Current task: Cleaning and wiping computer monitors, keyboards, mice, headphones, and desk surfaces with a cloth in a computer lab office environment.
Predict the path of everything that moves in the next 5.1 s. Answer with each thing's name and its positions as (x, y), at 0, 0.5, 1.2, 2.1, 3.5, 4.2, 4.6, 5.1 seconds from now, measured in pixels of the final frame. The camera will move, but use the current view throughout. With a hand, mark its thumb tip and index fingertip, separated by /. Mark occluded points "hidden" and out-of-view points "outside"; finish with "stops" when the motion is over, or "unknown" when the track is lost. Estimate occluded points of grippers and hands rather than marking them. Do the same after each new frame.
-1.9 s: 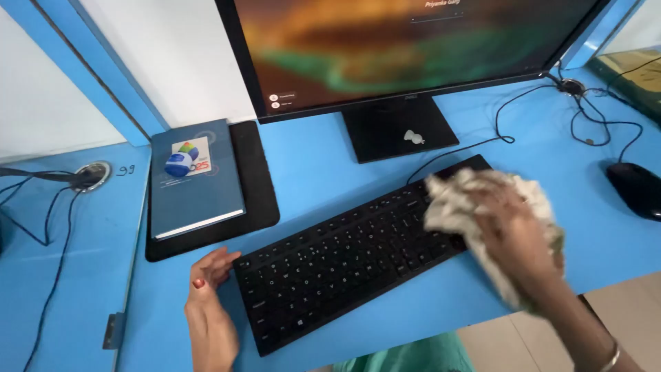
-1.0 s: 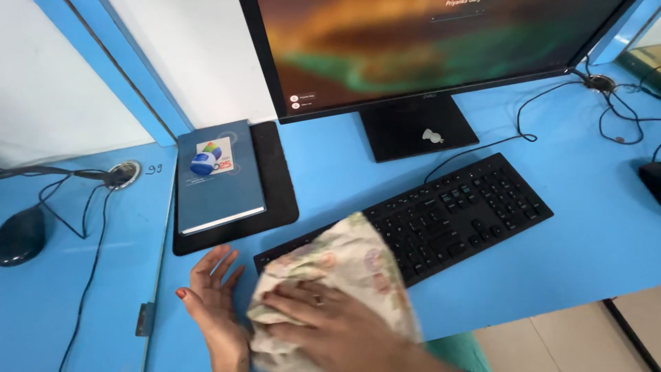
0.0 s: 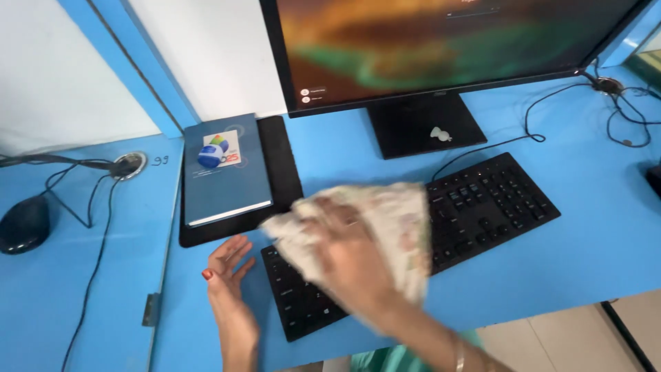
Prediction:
cream floral cloth: (367, 238) (383, 245) (487, 217) (550, 201) (542, 185) (348, 258) (450, 223) (537, 202)
left hand: (203, 271)/(238, 240) (200, 270)/(232, 241) (241, 248)/(259, 236) (231, 251)/(252, 238) (231, 254)/(250, 241) (228, 256)/(249, 234) (225, 252)/(246, 238) (224, 263)/(238, 243)
right hand: (315, 245)/(305, 219) (371, 276)/(350, 246) (431, 216)/(442, 196) (517, 188)/(521, 165) (526, 172)/(527, 150) (311, 314)/(300, 272) (434, 257)/(427, 217) (488, 199)/(497, 169)

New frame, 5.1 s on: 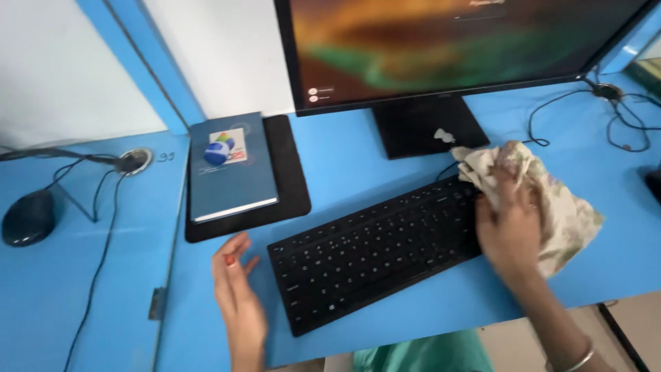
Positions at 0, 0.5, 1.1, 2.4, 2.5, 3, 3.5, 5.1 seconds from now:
cream floral cloth: (532, 202) (309, 264) (640, 209) (606, 157) (603, 158) (639, 172) (616, 159) (638, 207)
black keyboard: (413, 240) (413, 240) (441, 228) (380, 235) (378, 235) (381, 230) stops
left hand: (228, 255)/(241, 237) (209, 261)/(231, 238) (496, 276)/(486, 170) unknown
right hand: (485, 199)/(494, 170) (275, 334)/(253, 304) (622, 220)/(649, 192) (579, 172)/(582, 164) (583, 171)/(597, 150) (600, 186)/(617, 155) (578, 180)/(582, 143) (598, 237)/(608, 202)

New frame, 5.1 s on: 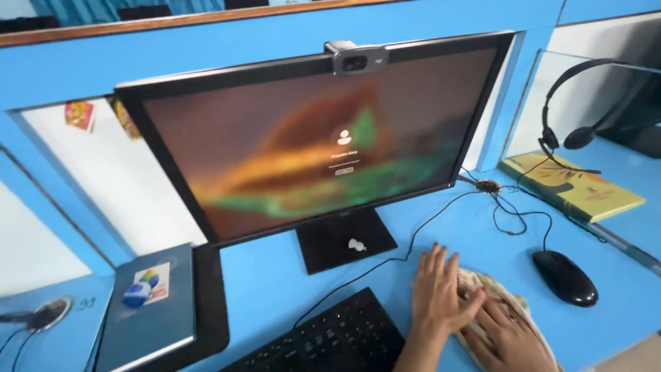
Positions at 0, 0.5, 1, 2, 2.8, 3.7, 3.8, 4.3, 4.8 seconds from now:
cream floral cloth: (487, 300) (464, 322) (482, 297) (494, 328) (571, 283) (515, 207) (510, 204) (487, 194) (504, 201)
black wired mouse: (565, 278) (565, 278) (565, 278) (565, 278) (490, 245) (491, 245) (496, 248) stops
left hand: (473, 283)/(448, 252) outside/(468, 355) (357, 329)/(360, 306) (547, 296)/(539, 257) (512, 261)/(487, 218) (515, 247)/(486, 218) (521, 248)/(487, 212) (531, 244)/(482, 206) (532, 248)/(487, 207)
right hand: (468, 336)/(465, 299) (464, 341)/(465, 310) (488, 306)/(492, 290) (502, 352)/(505, 315) (569, 301)/(583, 276) (506, 215)/(511, 201) (500, 210)/(505, 197) (482, 197)/(474, 186) (508, 216)/(508, 197)

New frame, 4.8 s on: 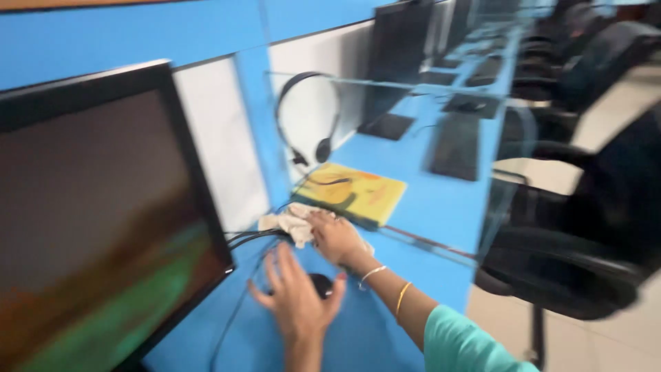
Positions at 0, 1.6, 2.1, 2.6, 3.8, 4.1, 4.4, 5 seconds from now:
cream floral cloth: (305, 222) (413, 277) (348, 286) outside (420, 268) (370, 338) (318, 299) outside
black wired mouse: (315, 285) (262, 269) (240, 302) stops
left hand: (342, 272)/(284, 246) (317, 265)/(296, 241) unknown
right hand: (314, 236)/(307, 216) (427, 300)/(417, 267) (355, 308)/(358, 267) outside (417, 282)/(441, 261) (366, 365)/(373, 325) (307, 320)/(313, 276) outside

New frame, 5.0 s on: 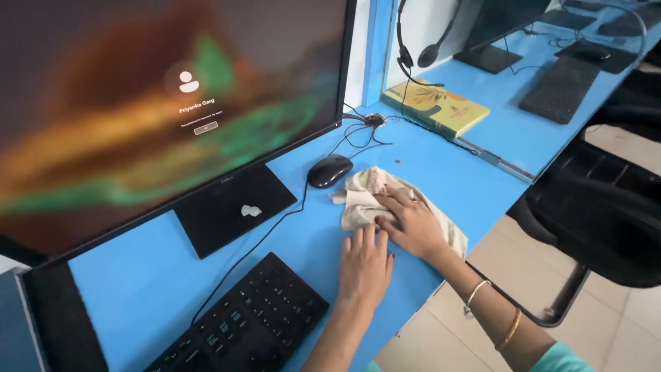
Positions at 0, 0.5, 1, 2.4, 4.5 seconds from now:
cream floral cloth: (387, 202) (377, 192) (310, 280) outside outside
left hand: (392, 256)/(382, 234) (395, 257)/(384, 239) outside outside unknown
right hand: (378, 222)/(377, 195) (364, 206)/(365, 173) (317, 276)/(316, 264) outside outside

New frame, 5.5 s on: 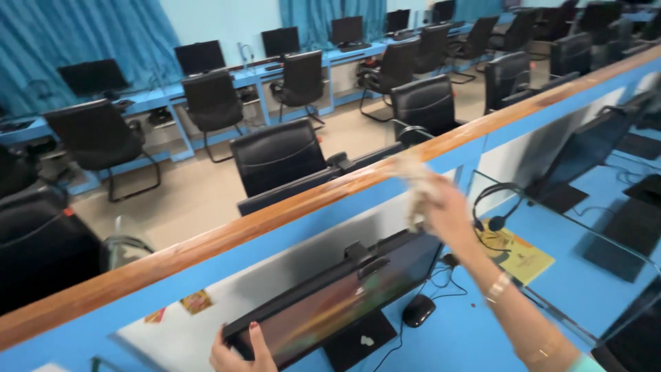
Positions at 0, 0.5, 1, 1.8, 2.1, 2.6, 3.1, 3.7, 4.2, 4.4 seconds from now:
cream floral cloth: (416, 188) (375, 197) (558, 241) (555, 174) (564, 148) (562, 185) (580, 177) (553, 195) (544, 216) (559, 192)
black headset with microphone: (496, 212) (496, 212) (496, 212) (533, 200) (548, 189) (562, 170) (569, 154) (522, 160) (508, 153) (508, 154)
right hand: (429, 204)/(422, 180) (385, 201)/(366, 190) (581, 252)/(558, 246) (572, 205)/(556, 181) (584, 165)/(576, 144) (568, 179)/(559, 175) (586, 174)/(571, 158) (584, 221)/(561, 194) (570, 231)/(563, 220) (570, 205)/(572, 185)

